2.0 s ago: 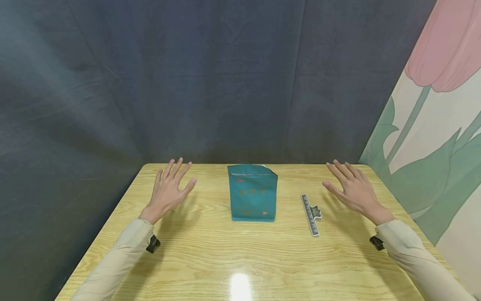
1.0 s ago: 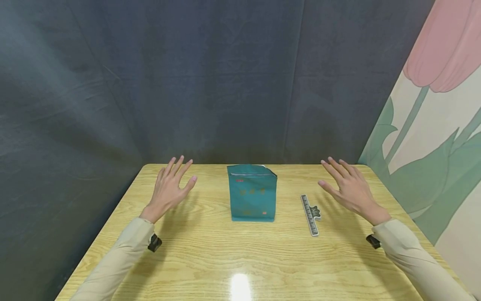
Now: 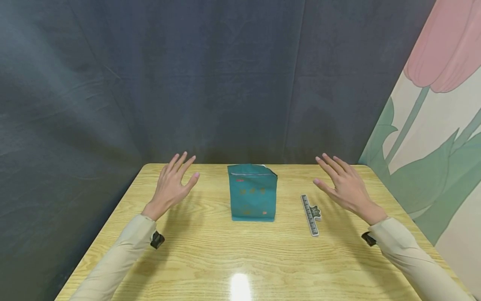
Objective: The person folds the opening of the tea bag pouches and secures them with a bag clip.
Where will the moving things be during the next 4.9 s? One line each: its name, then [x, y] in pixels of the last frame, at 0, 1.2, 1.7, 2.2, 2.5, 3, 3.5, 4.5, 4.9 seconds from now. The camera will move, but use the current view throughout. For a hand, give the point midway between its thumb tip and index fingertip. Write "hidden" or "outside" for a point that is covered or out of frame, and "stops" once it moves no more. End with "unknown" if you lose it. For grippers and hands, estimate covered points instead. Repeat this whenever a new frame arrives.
right hand: [321, 170] [311, 171] [307, 171] [301, 172] [298, 173] [291, 173] [285, 172] [278, 174] [277, 175]

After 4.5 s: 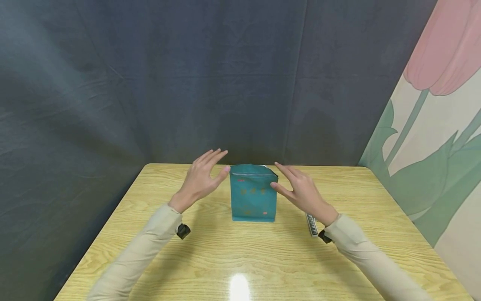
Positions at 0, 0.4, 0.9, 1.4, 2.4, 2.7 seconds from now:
left hand: [233, 160] [243, 161] [254, 165] [264, 166] [268, 169] [269, 169]

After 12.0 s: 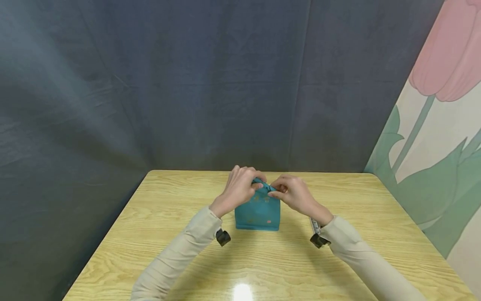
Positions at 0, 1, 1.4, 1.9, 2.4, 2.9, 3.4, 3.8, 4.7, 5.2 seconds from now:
right hand: [274, 192] [273, 196] [272, 196] [273, 195] [273, 195] [273, 194] [273, 195] [273, 194] [279, 197] [291, 201]

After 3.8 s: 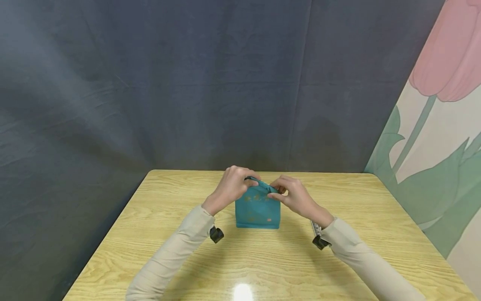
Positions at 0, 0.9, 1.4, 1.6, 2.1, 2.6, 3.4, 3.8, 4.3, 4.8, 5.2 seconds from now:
right hand: [274, 194] [280, 196] [292, 201] [297, 203] [305, 208] [313, 210] [323, 214] [323, 217] stops

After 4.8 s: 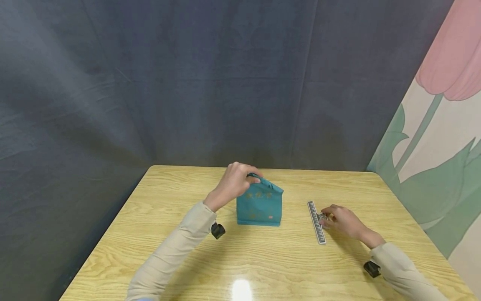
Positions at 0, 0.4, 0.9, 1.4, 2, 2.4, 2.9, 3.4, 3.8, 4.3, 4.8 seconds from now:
black and white bag clip: [318, 222] [318, 222] [318, 222] [320, 220] [317, 218] [315, 215] [315, 215] [311, 210] [307, 207] [304, 202] [304, 196]
right hand: [326, 218] [326, 218] [326, 219] [326, 215] [323, 212] [321, 210] [319, 208] [316, 203] [312, 203] [311, 197] [314, 193]

